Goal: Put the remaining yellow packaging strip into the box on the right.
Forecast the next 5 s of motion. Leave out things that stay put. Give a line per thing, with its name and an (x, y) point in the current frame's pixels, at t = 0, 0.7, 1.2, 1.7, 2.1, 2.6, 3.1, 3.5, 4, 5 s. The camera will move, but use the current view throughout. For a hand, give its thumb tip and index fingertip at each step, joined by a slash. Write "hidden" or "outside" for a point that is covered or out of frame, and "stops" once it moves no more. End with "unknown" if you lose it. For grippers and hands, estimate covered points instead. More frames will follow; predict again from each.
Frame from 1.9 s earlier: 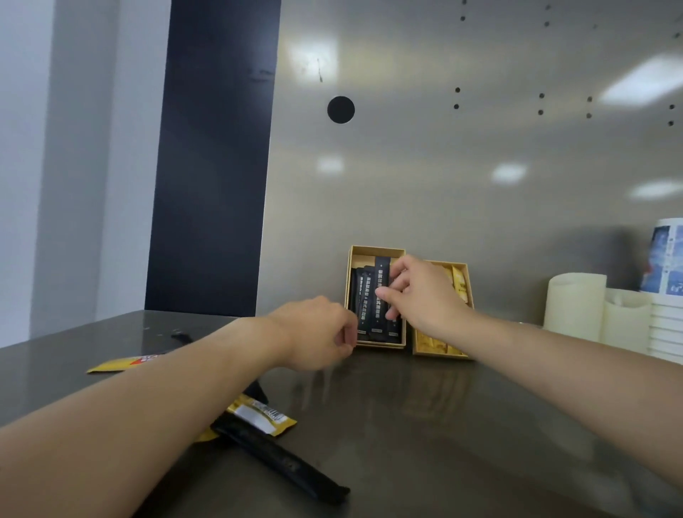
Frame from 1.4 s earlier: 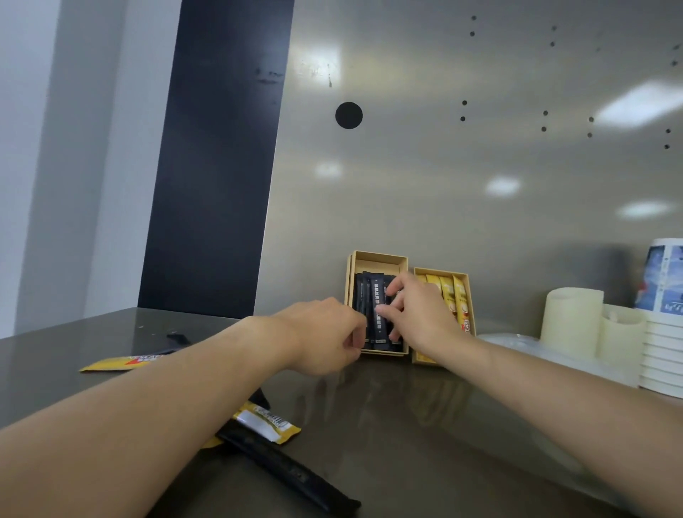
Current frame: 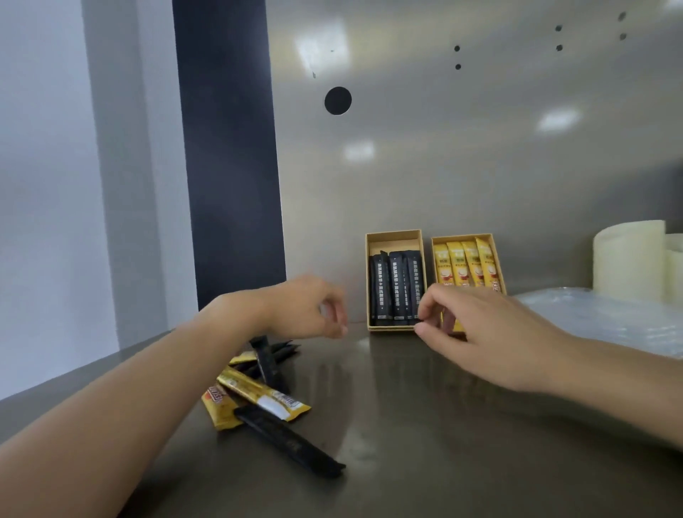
black stick packet: (272, 358) (282, 346) (347, 291) (410, 305) (429, 294) (444, 297) (448, 299) (444, 308) (430, 301) (407, 285)
black stick packet: (267, 351) (266, 344) (337, 298) (390, 319) (356, 322) (316, 315) (315, 319) (315, 319) (309, 317) (309, 320)
left hand: (349, 331)/(346, 326) (293, 350)/(295, 343) (351, 274)/(357, 264) (398, 292)/(399, 288) (372, 279)/(388, 283) (339, 272)/(359, 276) (344, 276)/(362, 280) stops
right hand: (412, 324)/(418, 322) (405, 345)/(413, 341) (411, 336)/(414, 331) (402, 337)/(406, 330) (427, 309)/(421, 319) (433, 288)/(410, 322) (434, 306)/(425, 313) (439, 296)/(431, 295) (420, 293)/(428, 292) (408, 276)/(406, 268)

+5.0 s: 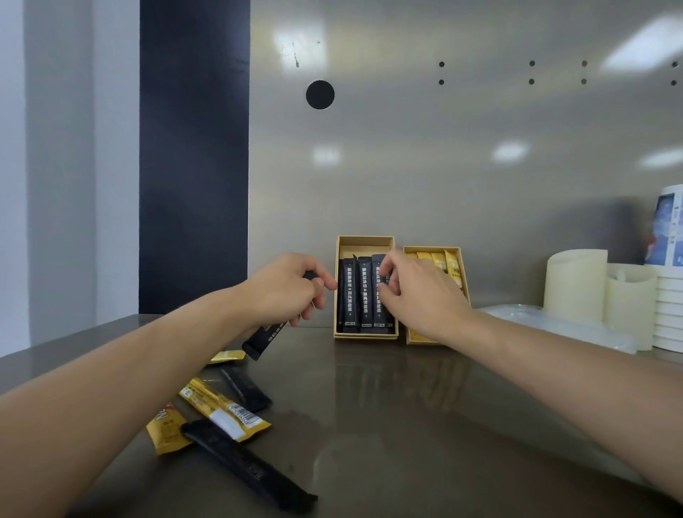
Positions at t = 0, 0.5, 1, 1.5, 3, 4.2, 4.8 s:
black stick packet: (275, 323) (312, 320) (343, 330) (371, 323) (398, 324) (344, 294) (344, 292)
left hand: (314, 280)/(333, 288) (325, 273)/(337, 274) (352, 275)/(359, 288) (335, 292)/(362, 280) (341, 334)/(329, 339) (324, 331)/(315, 338) (325, 330)/(314, 339)
right hand: (380, 283)/(380, 274) (399, 345)/(388, 339) (387, 316)/(380, 330) (385, 333)/(371, 331) (398, 302)/(395, 303) (339, 281)/(353, 266) (342, 278)/(354, 278)

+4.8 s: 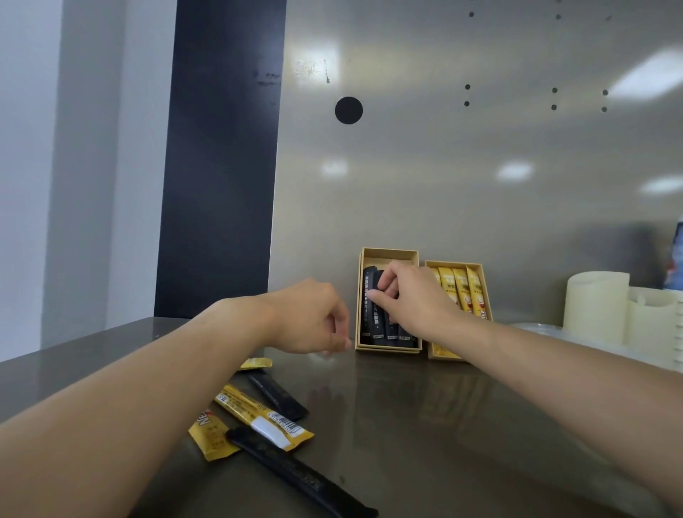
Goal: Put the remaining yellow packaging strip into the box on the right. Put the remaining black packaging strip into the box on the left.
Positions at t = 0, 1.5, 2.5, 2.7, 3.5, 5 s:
black stick packet: (301, 476) (332, 499) (451, 351) (445, 345) (432, 323) (404, 306)
black stick packet: (276, 394) (250, 346) hidden hidden (339, 362) (339, 362)
yellow Nescafe stick packet: (263, 418) (263, 418) (263, 418) (263, 418) (335, 382) (302, 386)
yellow Nescafe stick packet: (254, 364) (252, 359) (336, 368) (336, 368) (329, 370) (355, 388)
yellow Nescafe stick packet: (211, 435) (197, 416) (216, 412) stops
left hand: (354, 341)/(342, 350) (271, 361)/(277, 350) (373, 350)/(369, 325) (313, 389)/(304, 352) (306, 388)/(309, 371) (318, 383)/(319, 374)
right hand: (367, 289)/(379, 290) outside/(206, 474) (433, 342)/(418, 322) (429, 327)/(415, 322) (422, 327)/(424, 328) (379, 294)/(380, 257)

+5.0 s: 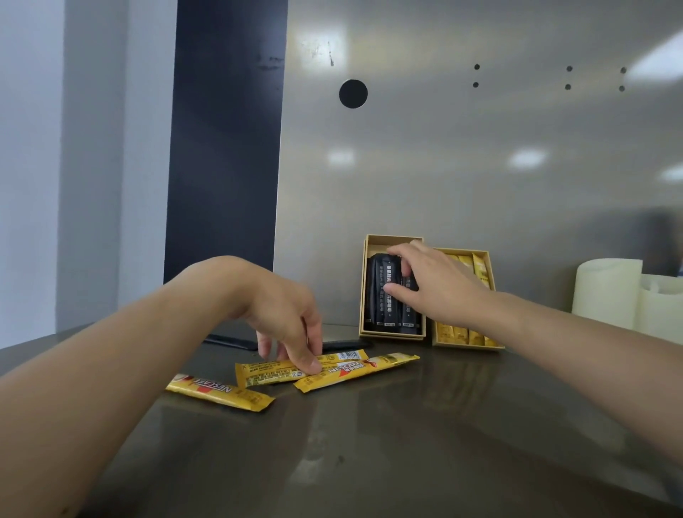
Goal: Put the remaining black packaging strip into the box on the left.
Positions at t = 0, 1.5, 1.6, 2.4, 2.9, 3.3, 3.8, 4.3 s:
black stick packet: (408, 293) (420, 283) (420, 283) (420, 283) hidden hidden hidden hidden
yellow Nescafe stick packet: (301, 368) (390, 326) (392, 320) (410, 316) (412, 305) (421, 306) (439, 320) (467, 297)
left hand: (320, 367)/(322, 359) (375, 326)/(373, 313) (378, 322)/(379, 302) (374, 301)/(380, 294) (364, 267)/(378, 290) (378, 302)/(382, 309) (392, 296)/(389, 240) (390, 303)/(392, 294)
right hand: (383, 281)/(384, 244) (407, 330)/(400, 320) (412, 323)/(409, 318) (412, 319)/(404, 312) (423, 313)/(416, 299) (428, 289)/(418, 280) (403, 324)/(405, 336) (417, 306)/(419, 312)

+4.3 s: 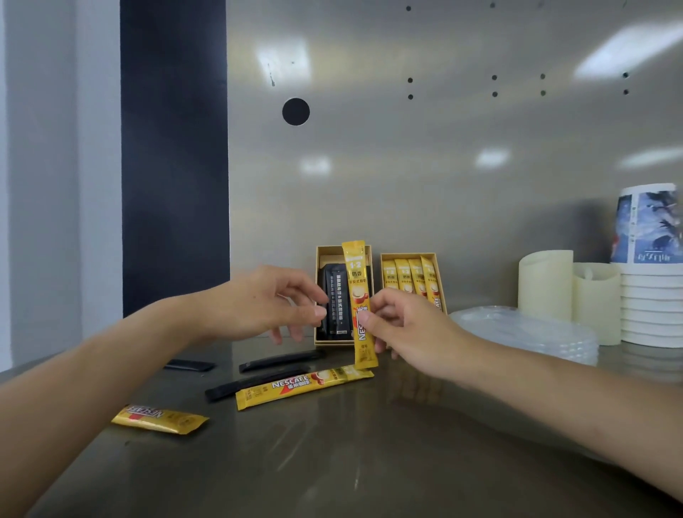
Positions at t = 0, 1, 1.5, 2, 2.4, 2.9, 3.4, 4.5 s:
yellow Nescafe stick packet: (360, 304) (398, 300) (403, 283) (403, 283) (403, 283) hidden hidden hidden
yellow Nescafe stick packet: (304, 386) (304, 386) (304, 378) (328, 331) (348, 312) (360, 299) (363, 296) (408, 291)
left hand: (325, 313)/(330, 304) (313, 379)/(315, 367) (317, 389)/(318, 376) (328, 348)/(318, 352) (338, 336)/(331, 345) (334, 341)/(323, 350) (345, 339)/(332, 348) (313, 362)/(298, 359)
right hand: (356, 313)/(359, 318) (411, 300)/(421, 303) (387, 305)/(388, 314) (353, 324)/(362, 330) (348, 302)/(348, 309) (348, 301)/(346, 309) (352, 297)/(347, 309) (403, 288)/(412, 278)

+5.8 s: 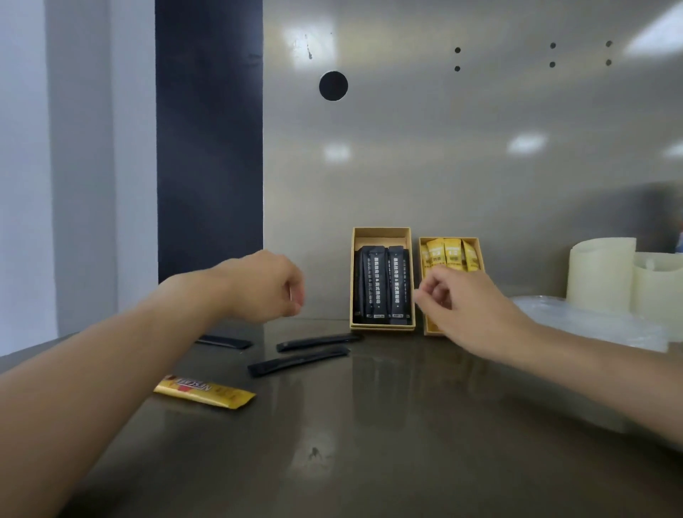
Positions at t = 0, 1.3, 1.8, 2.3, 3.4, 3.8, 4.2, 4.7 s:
black stick packet: (319, 342) (329, 340) (331, 336) (336, 316) (409, 321) (360, 319) (330, 332) (320, 335)
black stick packet: (299, 360) (381, 356) (406, 318) (419, 303) (408, 324) (423, 305) (403, 271) (392, 282)
black stick packet: (222, 342) (306, 335) (307, 326) (318, 300) (358, 280) (326, 291) (311, 321) (310, 324)
left hand: (300, 305)/(305, 309) (317, 340)/(307, 337) (306, 333)/(303, 335) (294, 314)/(305, 316) (376, 293)/(369, 305) (342, 305)/(315, 321) (326, 338)/(315, 349) (326, 339)/(316, 348)
right hand: (413, 292)/(418, 304) (390, 355)/(378, 352) (414, 314)/(416, 331) (425, 287)/(426, 319) (400, 321)/(398, 328) (417, 308)/(425, 307) (399, 274)/(405, 274) (390, 286)/(400, 280)

